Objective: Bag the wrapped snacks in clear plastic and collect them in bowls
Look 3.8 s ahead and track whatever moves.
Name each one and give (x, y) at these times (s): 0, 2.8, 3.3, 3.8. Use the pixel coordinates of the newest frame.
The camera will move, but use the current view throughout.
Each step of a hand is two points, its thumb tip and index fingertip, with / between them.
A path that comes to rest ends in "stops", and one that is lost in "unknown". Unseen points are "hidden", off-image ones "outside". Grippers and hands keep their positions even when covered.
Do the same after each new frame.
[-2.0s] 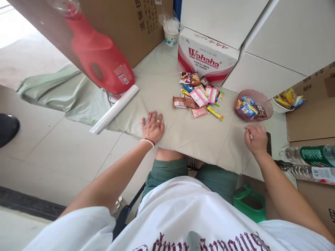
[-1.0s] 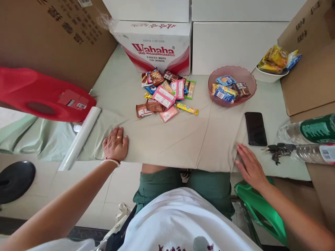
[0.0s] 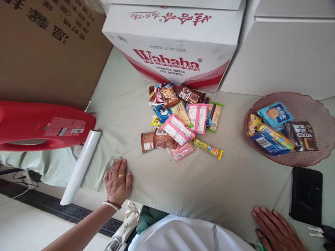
white paper cup with blue print: hidden (109, 131) (147, 243) (145, 224)
bunch of crumpled clear plastic: hidden (80, 136) (162, 208) hidden
left hand: (129, 172)/(125, 157) (110, 149)/(119, 144) (153, 221)/(166, 218) (147, 211)/(153, 206)
right hand: (256, 230)/(252, 215) (241, 216)/(245, 206) (208, 234)/(207, 222) unknown

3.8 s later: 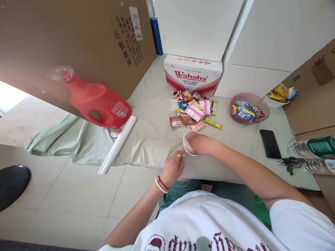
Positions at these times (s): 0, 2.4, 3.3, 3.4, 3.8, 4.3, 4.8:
white paper cup with blue print: (191, 144) (191, 146) (233, 129) (270, 123) (311, 76) hidden hidden
bunch of crumpled clear plastic: hidden (223, 107) (223, 97) stops
left hand: (180, 159)/(186, 152) (191, 155)/(181, 140) (185, 154)/(182, 142) (184, 152)/(182, 142) (185, 150)/(183, 141) (184, 151)/(184, 142) (183, 152)/(183, 145)

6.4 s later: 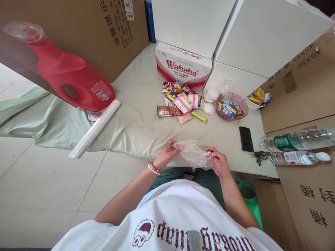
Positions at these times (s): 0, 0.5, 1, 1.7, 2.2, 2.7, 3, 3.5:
clear plastic sheet: (195, 154) (189, 149) (183, 146) (186, 147) (190, 148) stops
pink and white snack packet: (182, 105) (182, 105) (182, 105) (182, 105) (182, 105) (183, 104) (187, 103) (216, 132)
left hand: (181, 147)/(177, 145) (171, 136)/(172, 142) (183, 146)/(178, 143) (164, 142)/(167, 139) (177, 150)/(178, 138) stops
right hand: (209, 158)/(210, 160) (211, 157)/(206, 158) (186, 152)/(185, 152) (207, 144)/(208, 147) (219, 150)/(219, 152) (191, 109)/(192, 106) (188, 107)/(191, 105) (218, 131)/(218, 130)

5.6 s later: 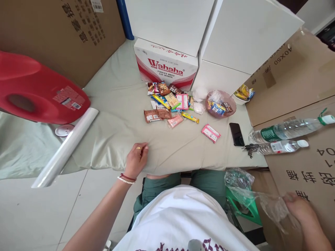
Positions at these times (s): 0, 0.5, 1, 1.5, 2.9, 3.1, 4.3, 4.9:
clear plastic sheet: (259, 200) (288, 170) hidden hidden hidden hidden hidden hidden
clear plastic sheet: (216, 96) (216, 96) (218, 98) (193, 155) (179, 156) (173, 155) (253, 220) hidden
left hand: (147, 147)/(148, 145) (149, 149)/(150, 149) (148, 149)/(150, 149) (181, 152)/(179, 138) (170, 151)/(168, 141) (163, 147)/(161, 142) (136, 143)/(138, 144) (136, 144)/(138, 146)
right hand: (279, 192)/(285, 198) (223, 109)/(223, 107) (219, 102)/(217, 103) (198, 154)/(196, 152) (175, 150)/(171, 145) (183, 147)/(179, 148) unknown

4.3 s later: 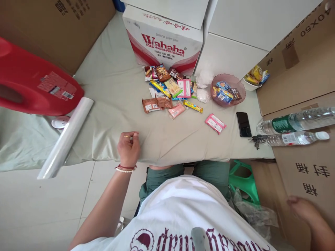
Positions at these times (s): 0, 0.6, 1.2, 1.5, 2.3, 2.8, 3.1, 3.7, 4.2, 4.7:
clear plastic sheet: (203, 96) (201, 95) (204, 107) (192, 137) (170, 139) (173, 137) (173, 135) (181, 147) (188, 144) (188, 144)
left hand: (136, 134)/(138, 135) (136, 135)/(139, 137) (151, 139)/(152, 139) (190, 136)/(185, 134) (167, 136)/(166, 135) (162, 138)/(161, 135) (160, 132)/(164, 132) (177, 144)/(175, 137) (185, 142)/(183, 145) (165, 139)/(162, 141)

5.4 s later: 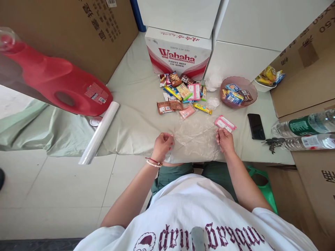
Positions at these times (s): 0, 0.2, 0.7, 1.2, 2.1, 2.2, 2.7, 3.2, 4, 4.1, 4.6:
clear plastic sheet: (195, 139) (200, 139) (192, 141) (208, 145) (190, 138) (190, 138) (198, 132) (194, 138) (189, 137) stops
left hand: (178, 137)/(172, 137) (188, 140)/(181, 141) (166, 144)/(160, 142) (212, 158)/(206, 153) (167, 122)/(169, 123) (165, 122)/(168, 120) (183, 137)/(189, 127) (176, 146)/(178, 150) (176, 133)/(179, 129) (175, 133)/(179, 130) (171, 124)/(174, 122)
right hand: (217, 127)/(216, 132) (217, 128)/(215, 132) (214, 127)/(214, 132) (213, 128)/(214, 133) (212, 124)/(211, 129) (212, 124)/(212, 129) (212, 126)/(212, 131) (216, 124)/(214, 127) (202, 131)/(202, 130) (190, 142)/(190, 139) (182, 158)/(175, 154)

